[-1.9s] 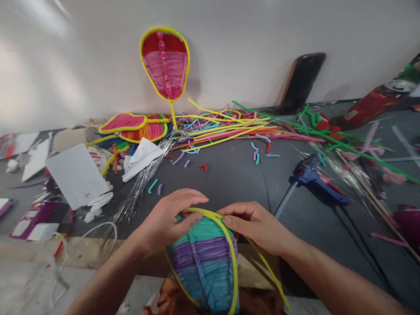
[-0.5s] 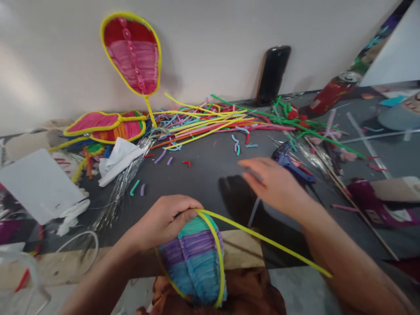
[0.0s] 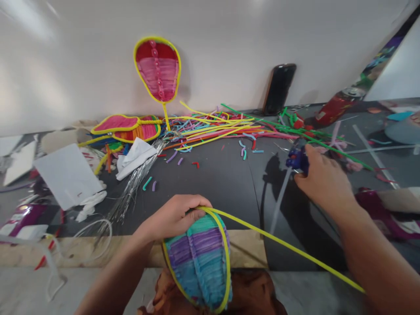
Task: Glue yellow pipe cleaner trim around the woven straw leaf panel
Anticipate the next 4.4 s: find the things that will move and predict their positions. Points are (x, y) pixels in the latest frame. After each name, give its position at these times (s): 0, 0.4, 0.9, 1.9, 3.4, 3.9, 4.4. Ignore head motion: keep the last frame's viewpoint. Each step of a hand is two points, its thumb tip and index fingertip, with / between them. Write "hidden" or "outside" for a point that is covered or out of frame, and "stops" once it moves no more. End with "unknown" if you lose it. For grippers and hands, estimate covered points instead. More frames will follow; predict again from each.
teal and purple woven leaf panel: (198, 259) (198, 250) (201, 239) (201, 241) (195, 248) (195, 246) (198, 243)
yellow pipe cleaner trim: (276, 239) (253, 237) (237, 233) (229, 237) (219, 217) (212, 212) (218, 215)
blue hot glue gun: (298, 159) (252, 189) (245, 194) (247, 198) (253, 181) stops
left hand: (205, 211)/(212, 211) (201, 211)/(204, 214) (197, 210)/(202, 212) (197, 211)/(203, 214) (199, 211)/(200, 209) (201, 214)/(207, 212) (201, 208)/(208, 211)
right hand: (299, 169)/(305, 141) (264, 188)/(245, 193) (252, 196)/(238, 190) (250, 202)/(238, 190) (222, 223)/(215, 215) (216, 212)/(206, 216) (216, 217)/(206, 218)

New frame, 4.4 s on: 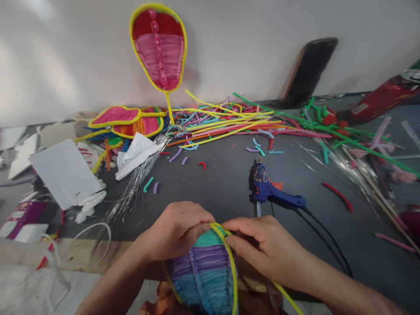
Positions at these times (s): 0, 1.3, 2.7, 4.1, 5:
teal and purple woven leaf panel: (203, 271) (204, 287) (207, 276) (198, 273) (203, 283)
yellow pipe cleaner trim: (228, 234) (233, 250) (262, 275) (242, 276) (247, 288)
left hand: (208, 224)/(215, 227) (211, 230)/(214, 227) (209, 210)/(210, 211) (195, 211)/(200, 206) (224, 228)/(214, 229)
right hand: (226, 238)/(213, 235) (220, 256)/(209, 231) (226, 233)/(225, 234) (220, 244)/(227, 242) (220, 252)/(228, 246)

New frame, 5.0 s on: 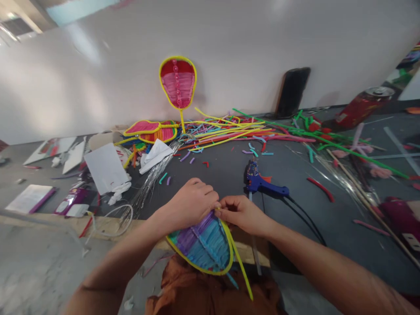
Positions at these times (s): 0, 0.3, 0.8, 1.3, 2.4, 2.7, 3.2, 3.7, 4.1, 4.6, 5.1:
teal and purple woven leaf panel: (201, 238) (196, 235) (193, 227) (198, 214) (197, 221) (197, 225) (197, 227) (197, 229) (197, 229) (197, 231) (197, 233)
yellow pipe cleaner trim: (233, 244) (232, 238) (219, 213) (221, 198) (220, 202) (225, 205) (238, 214) stops
blue hot glue gun: (260, 183) (260, 183) (260, 183) (260, 183) (260, 183) (260, 183) (259, 180) (276, 167) (245, 195) stops
left hand: (218, 203)/(212, 206) (211, 195)/(205, 202) (204, 185)/(200, 194) (185, 167)/(190, 173) (207, 184)/(202, 191) (207, 188)/(204, 194) (208, 190)/(206, 196) stops
right hand: (213, 215)/(222, 217) (213, 215)/(215, 216) (214, 217)/(213, 219) (221, 203)/(215, 204) (220, 207)/(217, 208) (219, 203)/(217, 206) (269, 187)/(256, 170) (267, 174)/(269, 156) (240, 201)/(239, 188) (235, 196)/(241, 186) (235, 195)/(241, 186)

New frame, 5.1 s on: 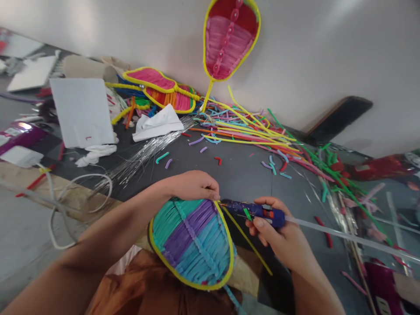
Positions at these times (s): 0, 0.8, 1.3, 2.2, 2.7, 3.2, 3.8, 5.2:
blue hot glue gun: (260, 214) (261, 213) (260, 215) (261, 214) (260, 216) (276, 222) (259, 216) (260, 217)
right hand: (253, 215)/(256, 203) (253, 216)/(259, 204) (253, 218)/(261, 205) (253, 216)/(260, 204) (252, 220)/(262, 211) (268, 226)/(275, 212) (251, 220)/(260, 209) (254, 220)/(263, 214)

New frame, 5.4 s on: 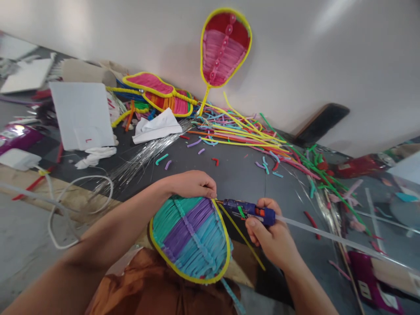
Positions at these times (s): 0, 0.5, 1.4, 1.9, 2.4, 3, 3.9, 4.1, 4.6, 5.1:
teal and purple woven leaf panel: (190, 237) (190, 237) (190, 235) (193, 233) (200, 230) (209, 248) (229, 243) (230, 245) (231, 246) (231, 249)
yellow pipe cleaner trim: (241, 232) (245, 236) (222, 205) (213, 193) (223, 195) (257, 257) (249, 216) (250, 217) (251, 218) (271, 235)
blue hot glue gun: (253, 212) (262, 217) (284, 196) stops
left hand: (215, 196)/(212, 201) (217, 196)/(211, 201) (220, 196)/(212, 200) (212, 168)/(207, 181) (197, 197)/(205, 187) (225, 204)/(230, 205) (236, 212)/(233, 212) (238, 212)/(234, 213) (236, 211)/(235, 209) (236, 209)/(232, 211)
right hand: (246, 216)/(256, 210) (258, 222)/(267, 215) (225, 208)/(224, 189) (218, 209)/(215, 198) (225, 205)/(223, 191) (235, 206)/(232, 192) (252, 208)/(240, 204) (253, 210)/(241, 206) (253, 210)/(240, 207) (262, 199)/(244, 194)

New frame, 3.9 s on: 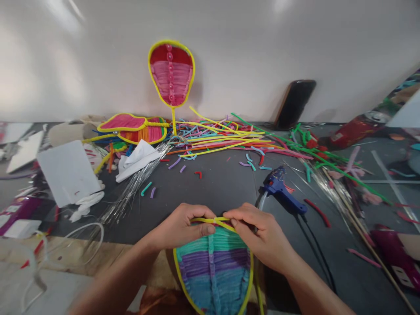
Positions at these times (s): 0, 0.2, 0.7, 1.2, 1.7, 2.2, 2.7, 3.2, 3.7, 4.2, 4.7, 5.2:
teal and purple woven leaf panel: (213, 267) (215, 268) (216, 270) (213, 275) (160, 303) outside (191, 269) (194, 254) (195, 256) (196, 256) (196, 253) (196, 252)
yellow pipe cleaner trim: (233, 229) (233, 230) (235, 231) (255, 247) (206, 236) (223, 272) (254, 245) (245, 229) (246, 226) (250, 227) (247, 225) (244, 224)
blue hot glue gun: (281, 190) (281, 190) (281, 190) (281, 190) (275, 189) (287, 182) (272, 205) (259, 197) (258, 190) (248, 202) (246, 203) (245, 205)
left hand: (216, 229)/(218, 228) (217, 230)/(219, 229) (217, 228)/(219, 225) (213, 228)/(213, 229) (147, 253)/(148, 247) (148, 266)/(152, 259) (200, 218)/(201, 215) (201, 211)/(202, 211) (203, 210)/(204, 209) (204, 212)/(205, 209) stops
right hand: (234, 219)/(221, 218) (235, 222)/(221, 221) (236, 222)/(221, 222) (240, 207)/(226, 206) (283, 205)/(283, 188) (292, 193)/(291, 183) (276, 220)/(261, 232) (270, 193)/(244, 210) (261, 188)/(249, 196) (252, 201)/(248, 218) (247, 204)/(239, 202) (244, 205)/(237, 204)

